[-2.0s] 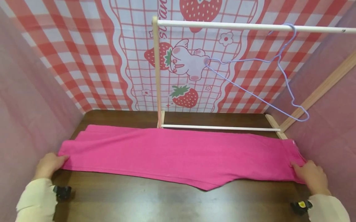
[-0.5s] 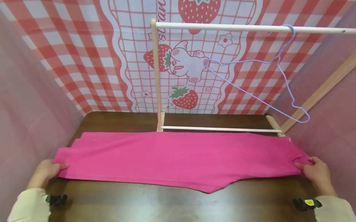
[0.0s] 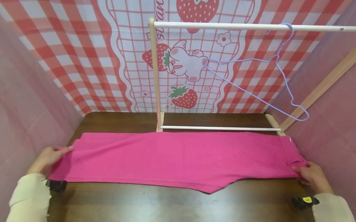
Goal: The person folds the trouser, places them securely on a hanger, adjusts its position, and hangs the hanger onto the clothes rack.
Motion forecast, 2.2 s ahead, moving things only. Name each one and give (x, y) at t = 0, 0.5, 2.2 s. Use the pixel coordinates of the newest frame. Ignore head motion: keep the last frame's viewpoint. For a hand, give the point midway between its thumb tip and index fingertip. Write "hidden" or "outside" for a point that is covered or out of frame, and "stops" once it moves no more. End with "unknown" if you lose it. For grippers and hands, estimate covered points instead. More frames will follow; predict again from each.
right hand: (299, 166) (297, 167) (262, 152)

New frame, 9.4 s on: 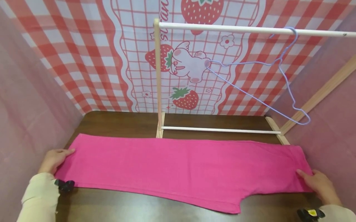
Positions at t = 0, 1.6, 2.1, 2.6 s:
left hand: (76, 149) (77, 148) (79, 143) (78, 137)
right hand: (307, 171) (307, 181) (298, 168) (301, 151)

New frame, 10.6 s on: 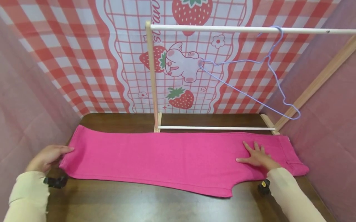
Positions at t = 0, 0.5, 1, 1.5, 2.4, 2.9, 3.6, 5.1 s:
pink trousers: (185, 160) (186, 161) (187, 161) (188, 161) (194, 161) (196, 161) (194, 160) (190, 160)
right hand: (243, 151) (243, 150) (243, 151) (243, 152) (281, 153) (291, 170) (287, 161) (281, 165)

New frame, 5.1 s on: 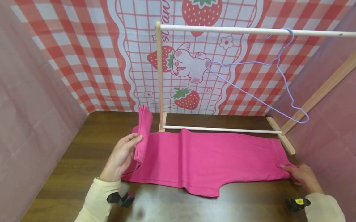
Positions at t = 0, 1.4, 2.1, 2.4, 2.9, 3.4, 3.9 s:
pink trousers: (195, 160) (200, 162) (203, 162) stops
left hand: (145, 136) (143, 129) (161, 133) (166, 131) (176, 139) (180, 138) (184, 137)

